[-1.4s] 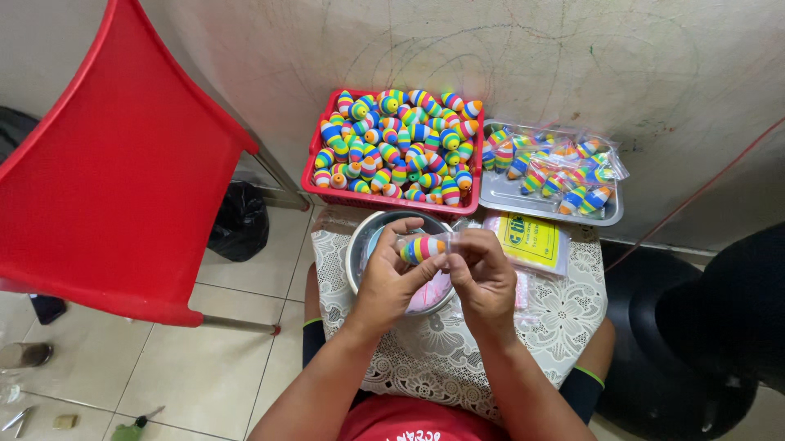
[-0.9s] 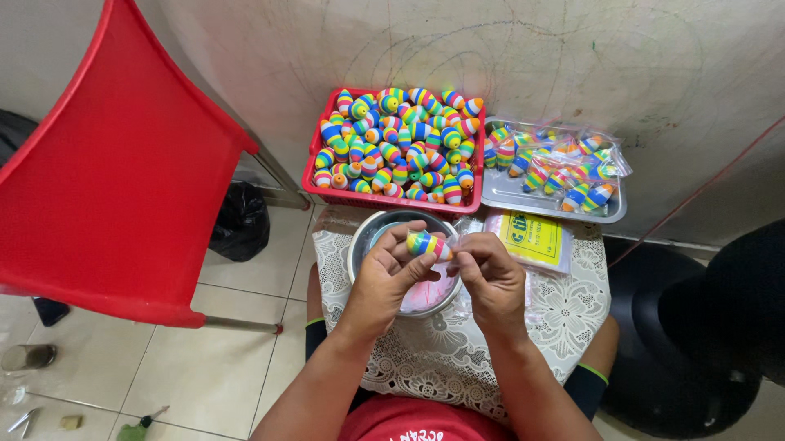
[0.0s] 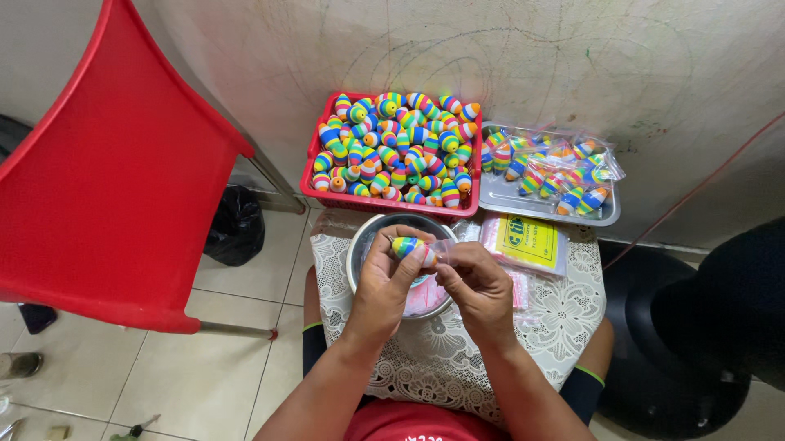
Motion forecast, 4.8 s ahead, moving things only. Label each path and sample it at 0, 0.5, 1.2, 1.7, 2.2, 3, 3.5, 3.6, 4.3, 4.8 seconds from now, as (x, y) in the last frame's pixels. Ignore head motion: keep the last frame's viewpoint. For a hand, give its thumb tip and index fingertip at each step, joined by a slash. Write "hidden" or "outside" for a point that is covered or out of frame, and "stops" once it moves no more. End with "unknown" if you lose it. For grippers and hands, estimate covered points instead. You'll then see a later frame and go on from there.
rainbow-striped float in a small clear bag: (416, 251) (427, 255) (420, 254) (424, 252) (435, 256) (432, 268) (437, 270) (433, 270) (431, 274) (431, 282)
left hand: (421, 246)/(416, 231) (432, 257)/(425, 236) (439, 254)/(432, 222) (447, 246)/(442, 232) (446, 247)/(447, 250) (436, 249)/(435, 249) (444, 259)/(443, 259) (447, 263)/(445, 262) (444, 267)/(443, 272) (432, 269)/(434, 271)
right hand: (438, 266)/(438, 260) (459, 252)/(449, 248) (444, 258)/(441, 253) (452, 258)/(448, 259) (449, 261)/(450, 249) (438, 272)/(442, 273) (445, 276)/(458, 251) (445, 270)/(450, 255) (444, 275)/(445, 274) (444, 284)/(445, 287)

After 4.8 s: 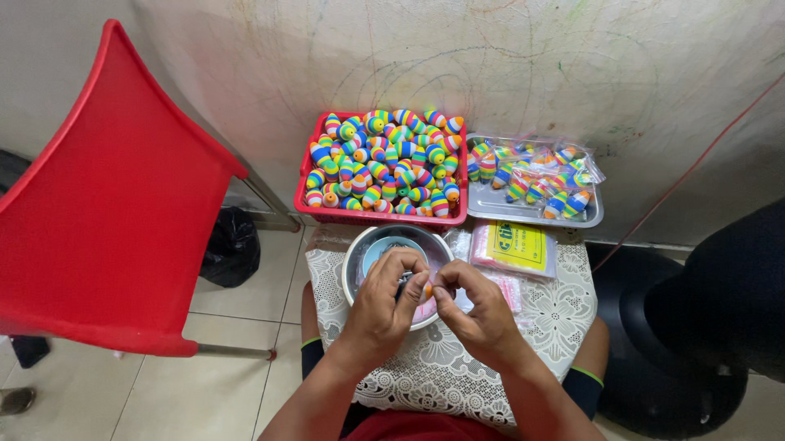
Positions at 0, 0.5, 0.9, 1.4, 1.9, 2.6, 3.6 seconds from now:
rainbow-striped float in a small clear bag: (422, 288) (411, 280) (422, 284) (441, 285) (597, 192) (574, 214) (570, 210)
left hand: (422, 275)/(424, 278) (407, 260)/(411, 266) (419, 267)/(420, 273) (445, 286)/(441, 275) (399, 281)/(399, 272) (405, 285)/(405, 277) (369, 273)/(363, 274)
right hand: (435, 290)/(437, 293) (428, 290)/(433, 297) (437, 294)/(438, 293) (455, 291)/(447, 279) (617, 188)/(614, 185) (585, 212)/(587, 199) (451, 249)/(452, 233)

